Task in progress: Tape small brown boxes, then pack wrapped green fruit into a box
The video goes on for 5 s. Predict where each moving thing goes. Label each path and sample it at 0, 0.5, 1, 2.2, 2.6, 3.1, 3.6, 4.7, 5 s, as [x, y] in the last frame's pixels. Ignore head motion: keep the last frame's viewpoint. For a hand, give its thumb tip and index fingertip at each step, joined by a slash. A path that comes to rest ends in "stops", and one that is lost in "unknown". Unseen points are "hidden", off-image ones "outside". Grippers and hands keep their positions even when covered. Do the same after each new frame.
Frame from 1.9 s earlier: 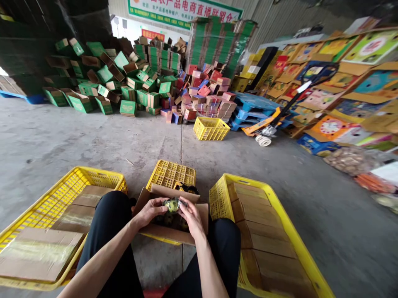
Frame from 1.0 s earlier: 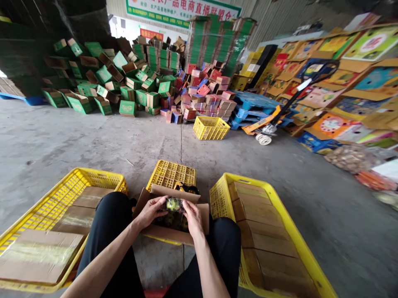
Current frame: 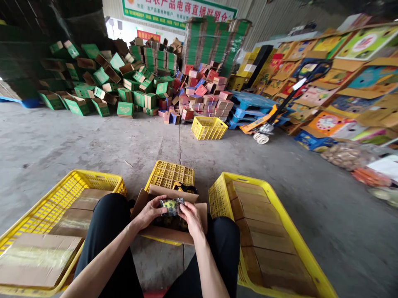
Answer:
left hand: [167, 208]/[168, 197] [168, 211]/[169, 202] [168, 209]/[169, 201] [169, 213]/[176, 199] [168, 207]/[170, 201] [166, 201]/[167, 195] [165, 203]/[166, 194] [164, 200]/[164, 203] [163, 197]/[163, 199]
right hand: [181, 204]/[180, 202] [180, 204]/[181, 197] [182, 202]/[180, 198] [175, 209]/[177, 198] [173, 209]/[177, 197] [176, 205]/[175, 197] [177, 208]/[177, 195] [182, 201]/[181, 204] [182, 202]/[181, 195]

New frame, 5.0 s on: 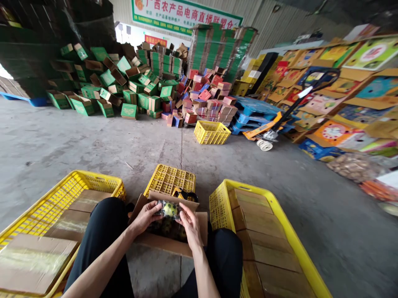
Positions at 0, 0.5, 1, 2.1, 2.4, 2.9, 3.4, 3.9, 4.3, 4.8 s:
left hand: [162, 204]/[162, 206] [163, 210]/[164, 197] [162, 208]/[162, 210] [161, 204]/[161, 208] [161, 203]/[166, 203] [165, 211]/[168, 206] [161, 204]/[164, 204] [163, 207]/[166, 207] [164, 209]/[164, 214] [167, 215]/[166, 211]
right hand: [181, 211]/[180, 203] [181, 212]/[181, 206] [180, 211]/[179, 212] [175, 216]/[175, 204] [180, 212]/[177, 209] [180, 210]/[178, 213] [174, 218]/[175, 205] [179, 212]/[178, 207] [174, 218]/[174, 210] [174, 218]/[178, 219]

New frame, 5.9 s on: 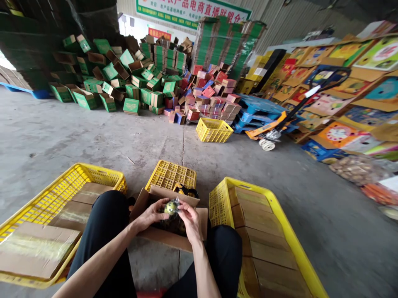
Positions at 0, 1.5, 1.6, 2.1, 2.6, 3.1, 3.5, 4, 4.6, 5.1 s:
plastic-wrapped green fruit: hidden hidden hidden [171, 215] [173, 210] [173, 209] [174, 206] [175, 204] stops
left hand: [169, 215]/[171, 200] [162, 207]/[162, 201] [162, 207]/[162, 201] [163, 205]/[162, 200] [166, 206]/[169, 202] [164, 209]/[168, 201] [164, 199]/[166, 203] [164, 198]/[167, 195] [166, 200]/[170, 199] [168, 207]/[169, 196]
right hand: [179, 210]/[179, 209] [168, 220]/[162, 218] [163, 224]/[159, 223] [172, 212]/[173, 218] [182, 208]/[182, 201] [184, 211]/[182, 209] [185, 207]/[183, 206] [185, 208]/[184, 205] [189, 207]/[190, 203] [187, 209]/[186, 205]

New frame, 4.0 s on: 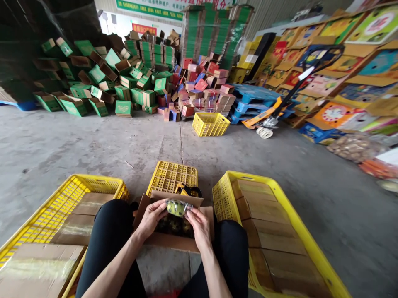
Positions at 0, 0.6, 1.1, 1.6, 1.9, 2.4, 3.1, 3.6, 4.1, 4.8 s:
left hand: [166, 203]/[169, 199] [168, 205]/[172, 203] [171, 212]/[171, 200] [171, 211]/[170, 207] [170, 209]/[168, 208] [168, 208]/[167, 210] [166, 206]/[168, 201] [168, 209]/[169, 201] [168, 209]/[170, 209] [170, 211]/[175, 212]

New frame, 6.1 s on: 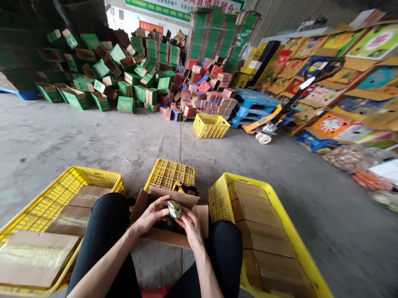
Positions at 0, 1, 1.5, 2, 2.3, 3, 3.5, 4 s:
left hand: [169, 210]/[171, 197] [166, 205]/[167, 194] [165, 202]/[165, 194] [169, 212]/[169, 202] [169, 207]/[168, 206] [166, 204]/[168, 205] [166, 203]/[168, 196] [170, 210]/[170, 197]
right hand: [181, 211]/[178, 207] [178, 212]/[177, 206] [177, 215]/[178, 207] [189, 208]/[187, 208] [188, 208]/[187, 210] [183, 210]/[185, 199] [184, 209]/[182, 205] [185, 208]/[182, 214]

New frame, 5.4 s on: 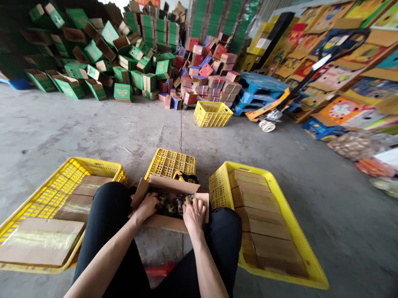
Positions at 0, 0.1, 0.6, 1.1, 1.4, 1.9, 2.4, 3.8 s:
plastic-wrapped green fruit: [161, 202] [161, 202] [158, 198] [172, 200] [176, 199] [176, 196] [176, 198] [174, 194]
left hand: [153, 211]/[159, 208] [154, 209]/[158, 209] [158, 190]/[160, 190] [165, 190]/[168, 188] [169, 197]/[169, 194] [166, 192]/[163, 196] [170, 198]/[173, 194] [164, 189]/[167, 187]
right hand: [185, 205]/[186, 199] [186, 205]/[186, 200] [181, 200]/[179, 197] [182, 197]/[177, 198] [186, 195]/[181, 197] [188, 193]/[183, 193] [188, 195]/[184, 194] [184, 199]/[182, 198]

